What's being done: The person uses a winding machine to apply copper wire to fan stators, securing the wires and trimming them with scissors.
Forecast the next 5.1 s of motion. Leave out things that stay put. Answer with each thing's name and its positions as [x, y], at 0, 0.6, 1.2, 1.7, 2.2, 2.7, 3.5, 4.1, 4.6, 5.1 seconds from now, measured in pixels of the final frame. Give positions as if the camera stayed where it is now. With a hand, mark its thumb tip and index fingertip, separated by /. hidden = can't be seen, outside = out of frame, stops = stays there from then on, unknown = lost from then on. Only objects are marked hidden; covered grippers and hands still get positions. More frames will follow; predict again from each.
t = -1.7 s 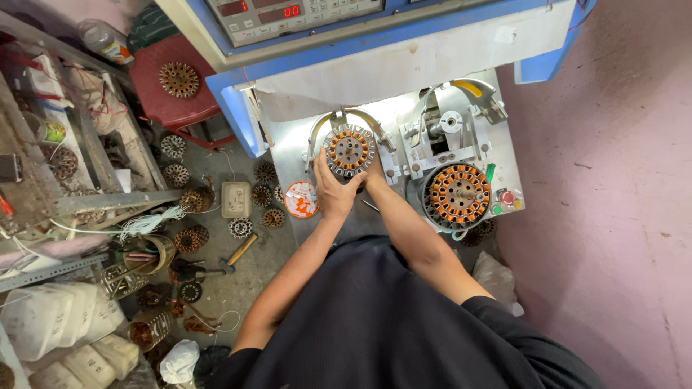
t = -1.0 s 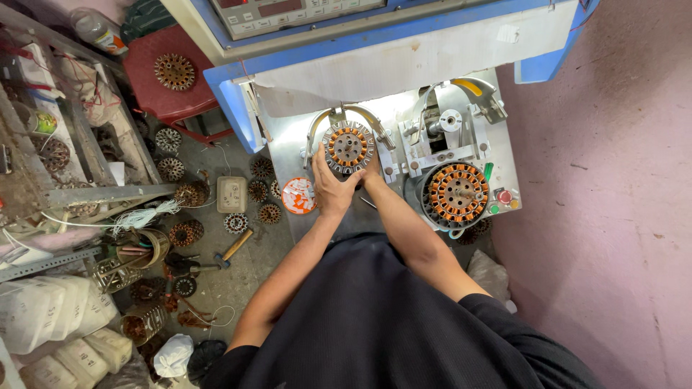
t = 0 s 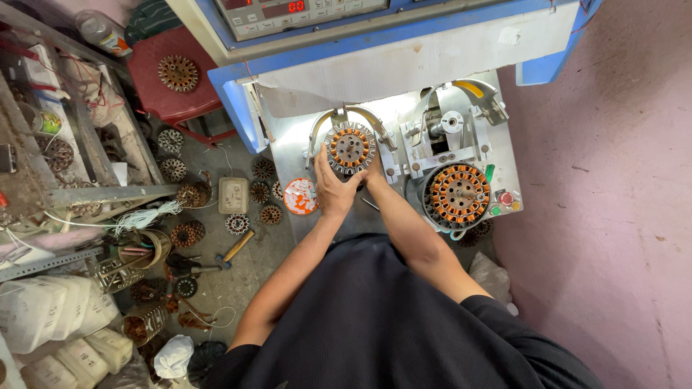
left hand: [367, 173]/[321, 143] [367, 173]/[321, 144] [367, 174]/[321, 145] [326, 237]/[308, 226] [332, 251]/[317, 239] [329, 252]/[315, 241] [337, 222]/[328, 207] [369, 162]/[339, 129] stops
right hand: [349, 146]/[347, 137] [351, 147]/[353, 137] [371, 191]/[373, 176] [382, 235]/[380, 221] [374, 235]/[370, 221] [374, 234]/[370, 220] [362, 183]/[363, 170] [359, 146]/[360, 135] [353, 150]/[361, 134] [349, 149]/[358, 133]

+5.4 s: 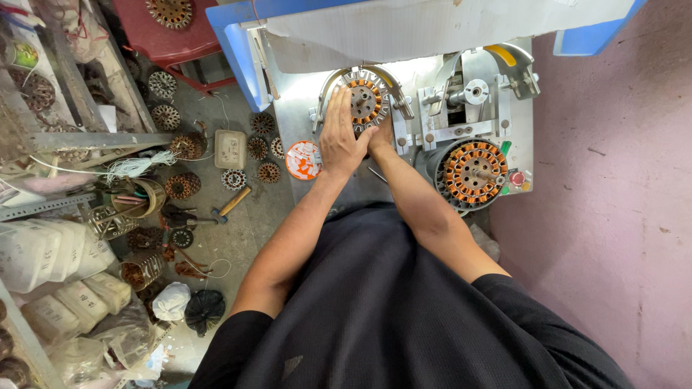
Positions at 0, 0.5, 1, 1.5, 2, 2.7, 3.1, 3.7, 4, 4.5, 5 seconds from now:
left hand: [374, 130]/[346, 89] [375, 129]/[346, 89] [369, 150]/[349, 118] [334, 209]/[320, 202] [337, 218]/[325, 207] [327, 204]/[318, 196] [365, 173]/[372, 170] [351, 201]/[352, 198] [338, 194]/[340, 192] [317, 198]/[317, 196] [292, 198]/[293, 195]
right hand: [355, 114]/[367, 98] [361, 129]/[369, 107] [399, 70]/[391, 57] [381, 138]/[377, 132] [374, 189]/[369, 182] [390, 204]/[385, 200] [377, 212]/[372, 209] [352, 92]/[349, 93] [386, 130]/[389, 129] [363, 77]/[360, 78] [353, 126]/[354, 123]

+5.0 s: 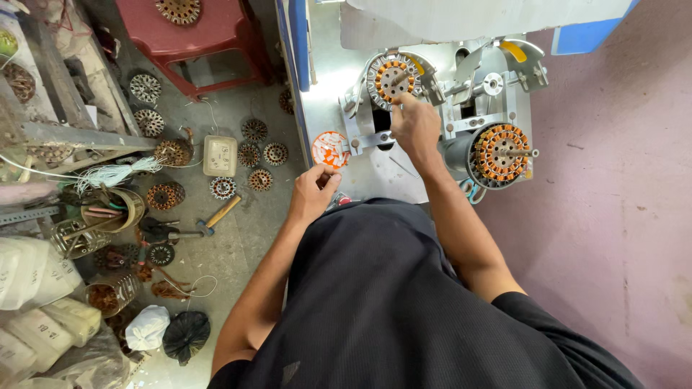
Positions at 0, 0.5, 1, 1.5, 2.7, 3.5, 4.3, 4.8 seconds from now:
left hand: [338, 175]/[335, 174] [319, 181]/[317, 182] [274, 210]/[273, 211] [294, 299]/[297, 299] [200, 269]/[199, 270] [115, 25]/[108, 20] outside outside
right hand: [394, 106]/[394, 103] [417, 83]/[414, 79] [411, 65]/[409, 65] [415, 81]/[414, 82] [369, 47]/[372, 44] outside unknown

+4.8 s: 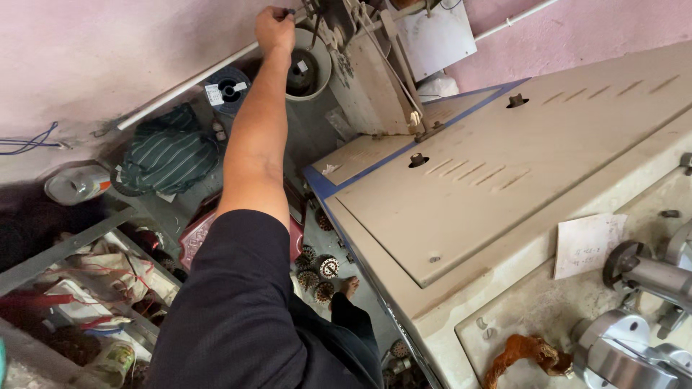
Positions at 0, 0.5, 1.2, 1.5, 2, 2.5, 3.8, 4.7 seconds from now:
left hand: [293, 3]/[287, 1] [314, 28]/[294, 16] [383, 288]/[376, 282] [431, 340]/[423, 340] outside/[508, 388] outside/[596, 375] [688, 347]/[684, 345] outside

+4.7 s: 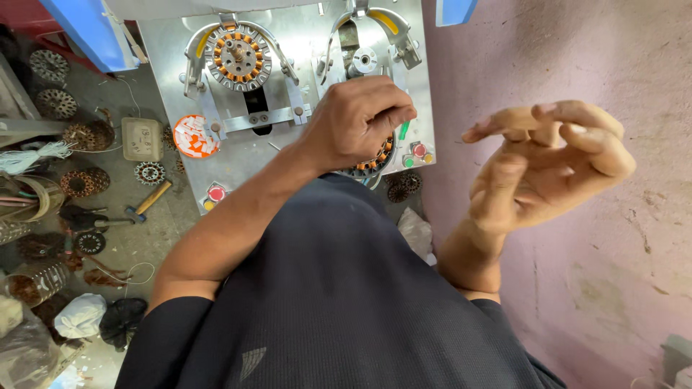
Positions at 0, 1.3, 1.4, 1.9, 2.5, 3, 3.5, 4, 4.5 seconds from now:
stator with two copper coil rings and shaft: [373, 160] [373, 160] [373, 160] [364, 132] [389, 152] [373, 144] [371, 139] [363, 145] [340, 153]
left hand: [412, 114]/[405, 111] [383, 205]/[379, 197] [388, 220]/[388, 212] [375, 171]/[377, 123] [364, 161]/[367, 154] [339, 146]/[343, 142] [343, 148]/[342, 141] [334, 150]/[331, 140] [312, 153]/[312, 141]
right hand: [511, 154]/[546, 136] [384, 163]/[393, 152] [375, 162]/[384, 138] [383, 179]/[390, 172] [417, 170]/[419, 124] [360, 195]/[388, 105] [362, 177]/[377, 113] [350, 182]/[374, 121] [324, 187]/[356, 132]

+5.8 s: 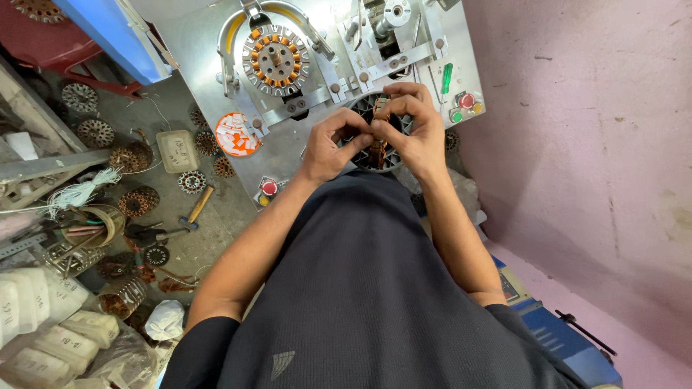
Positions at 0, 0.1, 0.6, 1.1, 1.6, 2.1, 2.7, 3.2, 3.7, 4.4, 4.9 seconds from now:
copper-wound stator with silver outer teeth: [275, 59] [275, 59] [276, 55] [274, 51] [262, 52] stops
metal hex key: [313, 144] [313, 144] [313, 144] [313, 144] [313, 144] [313, 144] [313, 144] [313, 144] [313, 144] [313, 144] [299, 167]
left hand: [371, 138]/[369, 132] [371, 140]/[368, 132] [303, 78]/[244, 63] [296, 83]/[262, 62] [277, 181]/[263, 176] [222, 91]/[208, 90] [252, 6]/[252, 4] [224, 110]/[223, 122] [276, 204]/[262, 193] [280, 181]/[267, 171] [291, 155]/[280, 144]
right hand: [375, 127]/[382, 114] [386, 130]/[395, 121] [404, 143]/[425, 113] [409, 138]/[432, 108] [422, 126]/[440, 103] [418, 108]/[464, 86] [352, 181]/[356, 157] [299, 181]/[304, 165] [317, 177]/[320, 158] [297, 176]/[298, 168] [310, 182]/[295, 165]

